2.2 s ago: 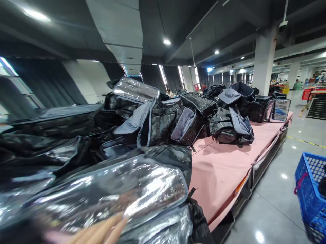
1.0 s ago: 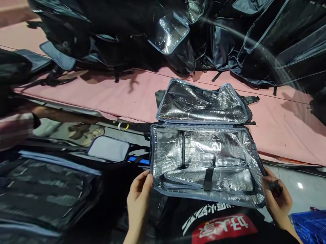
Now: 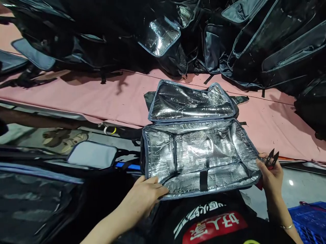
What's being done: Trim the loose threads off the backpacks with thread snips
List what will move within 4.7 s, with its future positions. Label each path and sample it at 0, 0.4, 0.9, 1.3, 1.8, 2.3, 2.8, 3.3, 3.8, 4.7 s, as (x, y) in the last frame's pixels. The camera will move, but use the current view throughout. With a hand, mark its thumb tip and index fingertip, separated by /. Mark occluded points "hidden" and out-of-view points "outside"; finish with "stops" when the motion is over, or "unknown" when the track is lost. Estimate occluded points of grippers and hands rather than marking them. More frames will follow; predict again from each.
red-handled thread snips: (269, 164) (265, 167) (216, 165) (216, 171) (215, 168) (217, 175) (219, 176) (212, 167) (252, 174) (259, 173)
foil-lined black camouflage backpack: (196, 144) (194, 144) (190, 143) (188, 142) (187, 141) (187, 143) (188, 142) (187, 141) (184, 141) (183, 141)
left hand: (157, 200)/(164, 200) (202, 175)/(201, 166) (207, 180)/(204, 170) (206, 178)/(203, 169) (206, 175)/(204, 169) (207, 177)/(210, 171) (206, 167)/(203, 175) (207, 175)/(211, 169) (206, 173)/(205, 167) (210, 164)/(209, 158)
right hand: (257, 160)/(260, 158) (256, 164)/(257, 160) (214, 166)/(212, 162) (217, 174)/(213, 170) (213, 170)/(211, 165) (213, 178)/(210, 177) (213, 179)/(214, 177) (211, 169)/(210, 166) (249, 176)/(249, 170) (253, 165)/(253, 167)

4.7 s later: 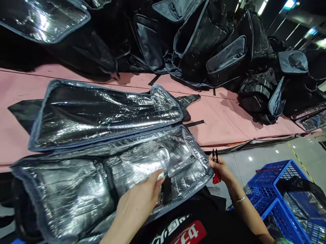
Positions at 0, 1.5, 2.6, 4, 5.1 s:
red-handled thread snips: (215, 167) (189, 160) (177, 161) (167, 161) (168, 160)
foil-lined black camouflage backpack: (112, 166) (133, 161) (138, 167) (138, 165) (136, 164)
left hand: (160, 180)/(162, 172) (167, 149)/(172, 157) (147, 155)/(158, 157) (141, 152)/(138, 146) (141, 147)/(140, 148)
right hand: (209, 161)/(210, 163) (182, 146)/(179, 155) (168, 147)/(177, 156) (156, 149)/(155, 157) (158, 154)/(157, 153)

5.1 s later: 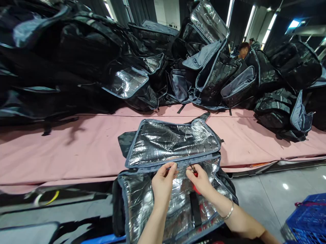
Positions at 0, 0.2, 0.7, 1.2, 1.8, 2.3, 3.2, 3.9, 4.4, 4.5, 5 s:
red-handled thread snips: (196, 177) (194, 171) (188, 170) (182, 171) (186, 172) (194, 181) (196, 180) (188, 183) (191, 170) (190, 166) (189, 153)
foil-lined black camouflage backpack: (173, 180) (173, 179) (172, 179) (171, 180) (172, 179) (181, 184) (180, 183) (181, 182) (181, 182) (181, 181) (183, 176)
left hand: (177, 164)/(175, 165) (175, 164)/(174, 164) (174, 165)/(173, 165) (173, 166)/(172, 166) (151, 169)/(152, 175) (169, 179)/(172, 183) (170, 180)/(173, 183) (170, 180)/(174, 185) (169, 176)/(172, 181) (168, 175)/(172, 179) (141, 183)/(140, 169)
right hand: (188, 171)/(187, 170) (192, 174)/(190, 168) (187, 172)/(187, 168) (181, 173)/(184, 172) (184, 173)/(183, 174) (191, 184)/(192, 179) (195, 183)/(195, 177) (187, 186)/(186, 180) (193, 175)/(190, 168) (190, 172)/(187, 163) (192, 154)/(187, 155)

